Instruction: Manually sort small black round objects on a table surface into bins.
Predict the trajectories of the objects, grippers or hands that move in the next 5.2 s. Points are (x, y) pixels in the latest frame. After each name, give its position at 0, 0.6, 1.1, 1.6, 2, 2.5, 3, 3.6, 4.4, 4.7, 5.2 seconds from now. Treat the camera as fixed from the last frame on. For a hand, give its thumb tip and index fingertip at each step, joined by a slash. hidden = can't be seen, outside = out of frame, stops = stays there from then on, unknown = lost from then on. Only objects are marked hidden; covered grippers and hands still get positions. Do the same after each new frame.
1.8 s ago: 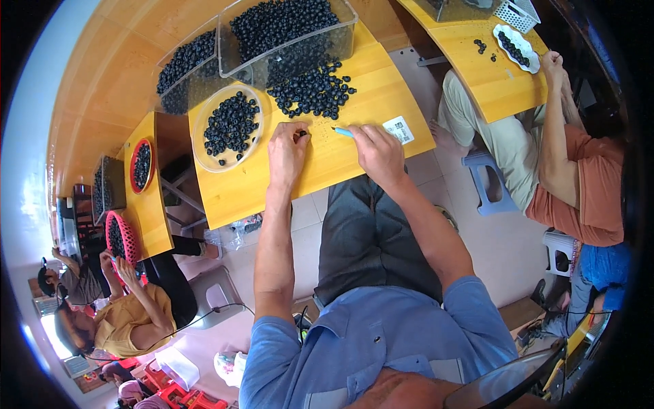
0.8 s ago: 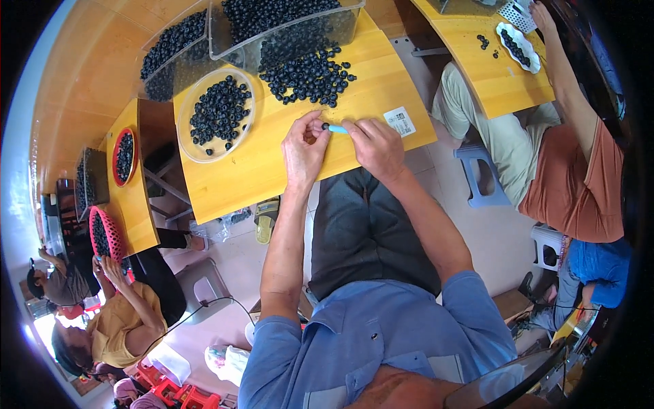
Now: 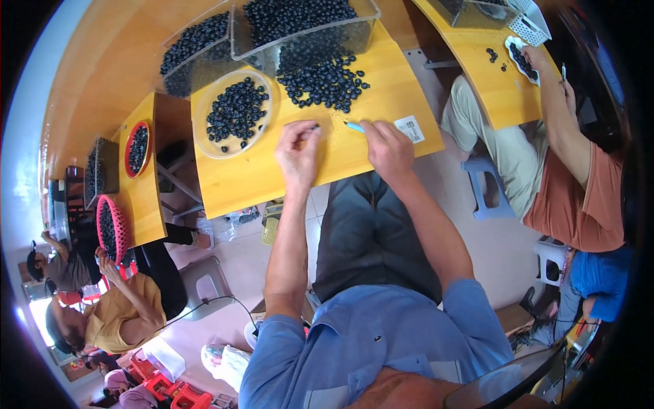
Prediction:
small black bead: hidden hidden hidden hidden hidden hidden hidden (301, 102) (338, 127) stops
left hand: (313, 129)/(308, 122) (194, 312)/(209, 250) outside/(238, 374) (236, 392)/(266, 264) (247, 385)/(296, 258) outside/(275, 353) (219, 261)/(227, 213) (302, 106)/(297, 99) (338, 130)/(334, 124) stops

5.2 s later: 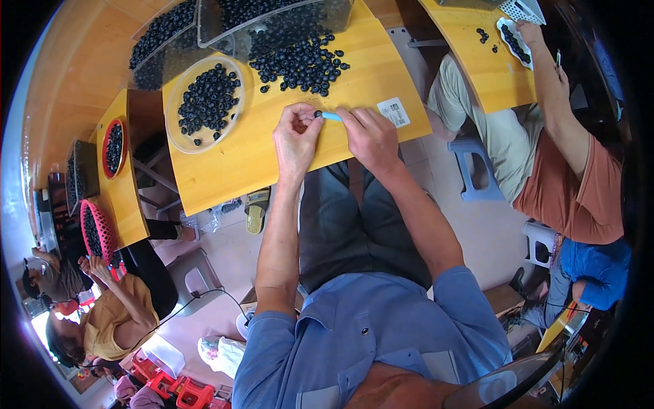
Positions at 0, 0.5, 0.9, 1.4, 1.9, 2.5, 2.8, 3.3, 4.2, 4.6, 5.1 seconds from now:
small black bead: hidden hidden hidden hidden hidden hidden (292, 109) (293, 111) (311, 111) stops
left hand: (321, 118)/(310, 108) (320, 117)/(306, 107) (319, 118)/(305, 107) (241, 105)/(234, 99) (265, 94)/(266, 90) (291, 108)/(288, 101) (293, 111)/(290, 104) (298, 113)/(294, 105) (314, 115)/(306, 103) stops

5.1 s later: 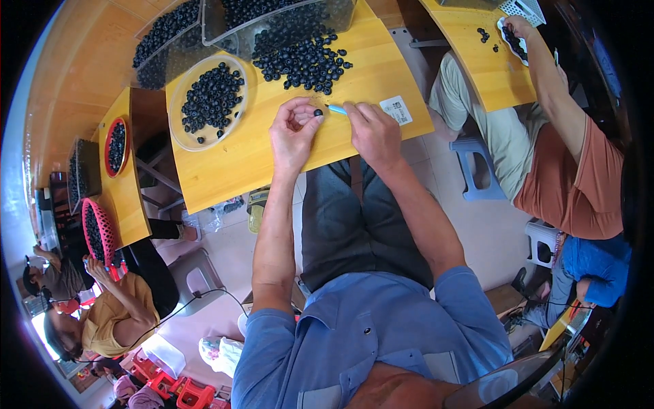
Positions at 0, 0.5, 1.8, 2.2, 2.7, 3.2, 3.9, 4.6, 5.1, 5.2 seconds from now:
small black bead: hidden hidden hidden hidden hidden hidden (294, 82) (281, 100) (308, 107) (311, 109)
left hand: (320, 117)/(308, 98) (264, 108)/(258, 101) (319, 112)/(310, 102) (322, 117)/(314, 102) (319, 115)/(306, 100) (217, 98)/(208, 88) (295, 87)/(293, 78) (279, 104)/(277, 95) (312, 111)/(308, 103) (313, 113)/(310, 105)

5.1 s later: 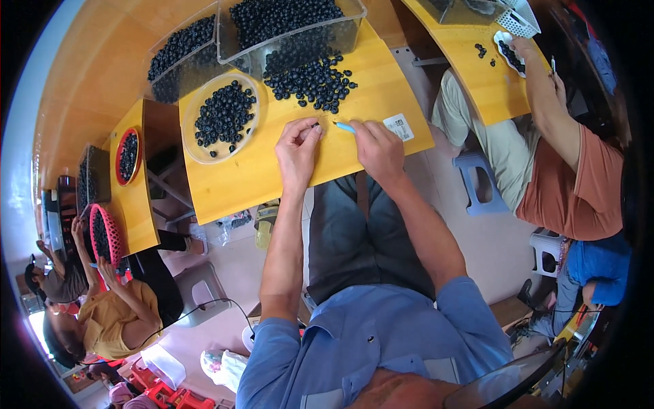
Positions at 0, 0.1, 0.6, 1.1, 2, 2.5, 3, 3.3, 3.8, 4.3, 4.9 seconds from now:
small black bead: (316, 125) (318, 127) (326, 130) (326, 131) (336, 129) hidden hidden hidden hidden hidden hidden
small black bead: hidden hidden hidden hidden hidden hidden hidden (303, 113) (304, 121) (305, 130) (324, 137)
left hand: (319, 129)/(316, 121) (320, 131)/(317, 123) (326, 135)/(319, 121) (328, 136)/(319, 120) (339, 133)/(336, 127) (276, 124)/(271, 119) (303, 110)/(297, 102) (308, 115)/(303, 108) (307, 126)/(309, 119) (309, 134)/(307, 126) (326, 140)/(323, 131)

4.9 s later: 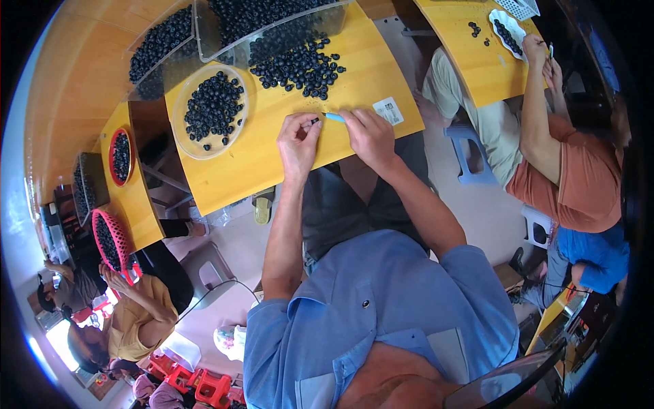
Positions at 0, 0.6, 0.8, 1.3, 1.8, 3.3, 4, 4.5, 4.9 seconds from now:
small black bead: hidden hidden hidden hidden hidden (293, 110) (313, 116) (320, 119) (319, 119)
left hand: (317, 123)/(313, 115) (321, 123)/(313, 112) (321, 124)/(312, 110) (320, 124)/(307, 112) (319, 124)/(316, 116) (296, 113)/(293, 104) (315, 120)/(309, 110) (322, 123)/(313, 110) (321, 123)/(312, 112)

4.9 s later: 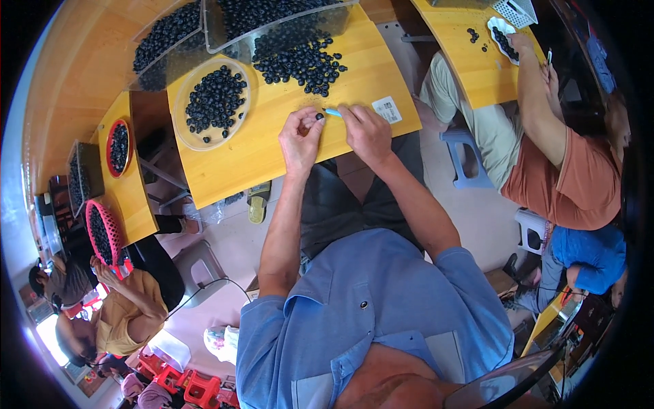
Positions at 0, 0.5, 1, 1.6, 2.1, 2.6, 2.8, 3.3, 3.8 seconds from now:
small black bead: hidden hidden (302, 90) (295, 107) (304, 110) (318, 115) (318, 115) (315, 115) hidden
left hand: (321, 121)/(312, 110) (239, 96)/(232, 85) (305, 96)/(298, 89) (296, 108)/(292, 103) (308, 113)/(305, 106) (320, 119)/(311, 103) (319, 119)/(312, 104) (318, 119)/(307, 105) (233, 101)/(225, 94)

